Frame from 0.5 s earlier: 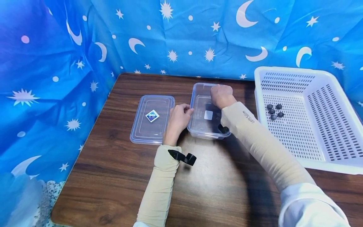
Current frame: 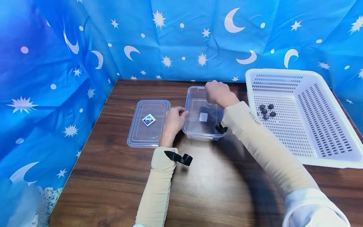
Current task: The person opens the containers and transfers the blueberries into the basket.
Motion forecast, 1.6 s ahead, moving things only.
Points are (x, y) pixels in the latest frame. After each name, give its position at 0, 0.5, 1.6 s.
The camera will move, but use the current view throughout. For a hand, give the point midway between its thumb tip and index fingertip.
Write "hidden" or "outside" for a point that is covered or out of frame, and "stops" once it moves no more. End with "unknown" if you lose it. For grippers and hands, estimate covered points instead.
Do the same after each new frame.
dark blueberry: hidden (228, 91) (259, 114)
right hand: (208, 95) (226, 89) (266, 101)

